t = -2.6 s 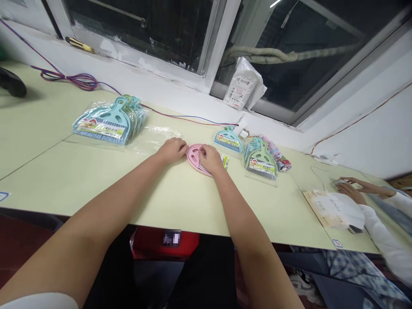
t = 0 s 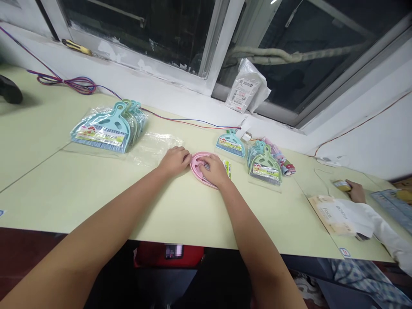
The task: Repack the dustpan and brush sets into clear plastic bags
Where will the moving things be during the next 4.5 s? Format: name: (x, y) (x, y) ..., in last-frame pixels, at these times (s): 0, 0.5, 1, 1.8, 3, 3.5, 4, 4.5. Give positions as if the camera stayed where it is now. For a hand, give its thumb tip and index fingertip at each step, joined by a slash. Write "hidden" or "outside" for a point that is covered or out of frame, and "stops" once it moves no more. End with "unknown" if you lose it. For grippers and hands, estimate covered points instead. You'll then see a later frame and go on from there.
pink dustpan: (200, 172) (199, 169) (200, 170) (199, 171) (201, 178) (195, 185) (197, 186) (196, 158)
pink brush with white bristles: (202, 167) (201, 166) (202, 166) (202, 166) (204, 175) (201, 180) (211, 179) (225, 166)
left hand: (191, 155)/(189, 161) (191, 154)/(189, 159) (191, 155)/(189, 160) (193, 157)/(191, 160) (197, 151)/(194, 150) (200, 146)/(198, 156) (201, 149)/(202, 158) (175, 128)/(181, 140)
right hand: (200, 164)/(198, 160) (200, 162)/(198, 159) (200, 163)/(198, 159) (198, 167)/(200, 163) (199, 166)/(200, 164) (195, 165)/(199, 166) (201, 166)/(204, 168) (226, 154)/(227, 156)

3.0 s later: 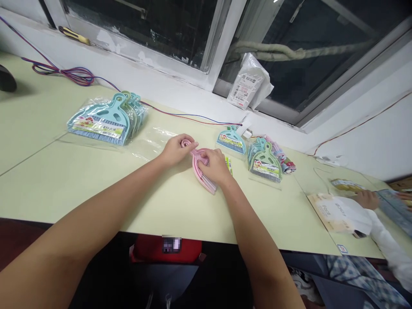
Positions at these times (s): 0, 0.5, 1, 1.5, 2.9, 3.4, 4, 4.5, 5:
pink dustpan: (201, 173) (195, 179) (197, 179) (196, 153) (191, 143) stops
pink brush with white bristles: (204, 170) (201, 175) (210, 174) (225, 161) (207, 167) (207, 168) (212, 164) stops
left hand: (198, 145)/(195, 145) (201, 139)/(199, 150) (202, 142)/(203, 152) (176, 120)/(181, 133) (163, 120)/(167, 130) stops
right hand: (200, 161)/(200, 159) (196, 159)/(200, 160) (202, 160)/(205, 163) (227, 149)/(228, 151) (205, 155)/(210, 155) (203, 158)/(209, 155) (228, 150)/(221, 144) (225, 148)/(222, 142) (232, 149)/(229, 146)

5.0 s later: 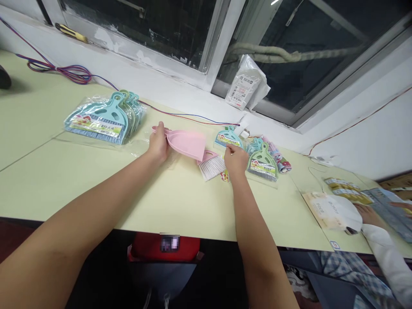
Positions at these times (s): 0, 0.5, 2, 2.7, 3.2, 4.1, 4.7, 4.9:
colorful paper label card: (225, 175) (225, 169) (236, 173) (235, 170) (240, 164) (216, 146) (216, 145) (219, 148)
left hand: (161, 118)/(165, 130) (163, 122)/(166, 132) (166, 122)/(170, 134) (167, 122)/(169, 134) (167, 121)/(168, 133) (170, 121)/(171, 133) stops
right hand: (230, 149)/(226, 146) (231, 168)/(230, 168) (242, 177)/(240, 168) (232, 181)/(238, 175) (244, 164)/(244, 163) (221, 152)/(215, 142) (221, 149)/(216, 141) (223, 146)/(219, 142)

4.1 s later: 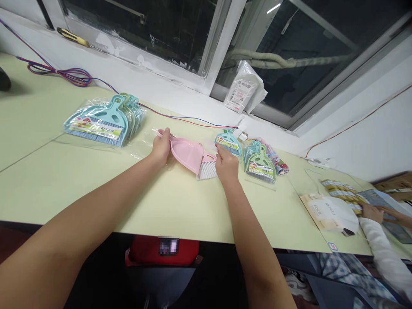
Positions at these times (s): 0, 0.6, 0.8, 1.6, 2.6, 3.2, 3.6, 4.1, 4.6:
pink dustpan: (188, 154) (188, 154) (188, 154) (184, 150) (166, 166) stops
colorful paper label card: (215, 149) (215, 147) (219, 150) (233, 154) (226, 163) (227, 160) (230, 164) (233, 168) (233, 168)
left hand: (170, 124)/(171, 136) (170, 124)/(171, 135) (170, 124)/(171, 136) (161, 121)/(165, 134) (170, 138)/(166, 139) (152, 119)/(148, 127) (149, 121)/(137, 126) (159, 132)/(152, 136) (160, 133)/(153, 137)
right hand: (220, 154)/(214, 144) (220, 151)/(215, 144) (222, 149)/(218, 145) (239, 152)/(235, 148) (223, 165)/(224, 168) (226, 156)/(226, 157) (237, 159)/(234, 159) (201, 161)/(200, 155) (205, 163)/(205, 163)

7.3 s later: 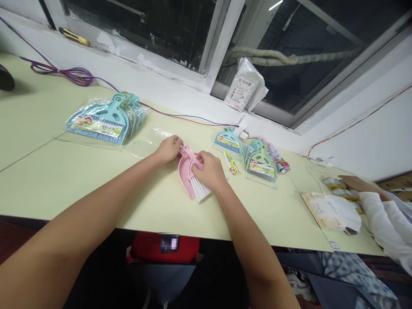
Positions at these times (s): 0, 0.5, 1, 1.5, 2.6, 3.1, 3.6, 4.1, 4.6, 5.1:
left hand: (183, 141)/(183, 145) (192, 148)/(191, 151) (193, 153)/(192, 150) (192, 155)/(191, 152) (189, 156)/(192, 152) (190, 156)/(192, 152) (191, 153)/(193, 147) stops

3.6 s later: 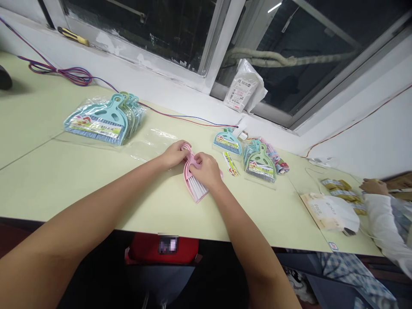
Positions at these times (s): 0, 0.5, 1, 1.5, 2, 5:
pink dustpan: (192, 179) (192, 178) (192, 178) (193, 178) (193, 175) (193, 157)
pink brush with white bristles: (195, 177) (195, 177) (194, 176) (195, 176) (195, 174) (194, 154)
left hand: (190, 154)/(192, 148) (190, 153)/(191, 147) (190, 153)/(191, 147) (189, 152)/(191, 146) (187, 148)/(189, 142) (179, 141)/(175, 132)

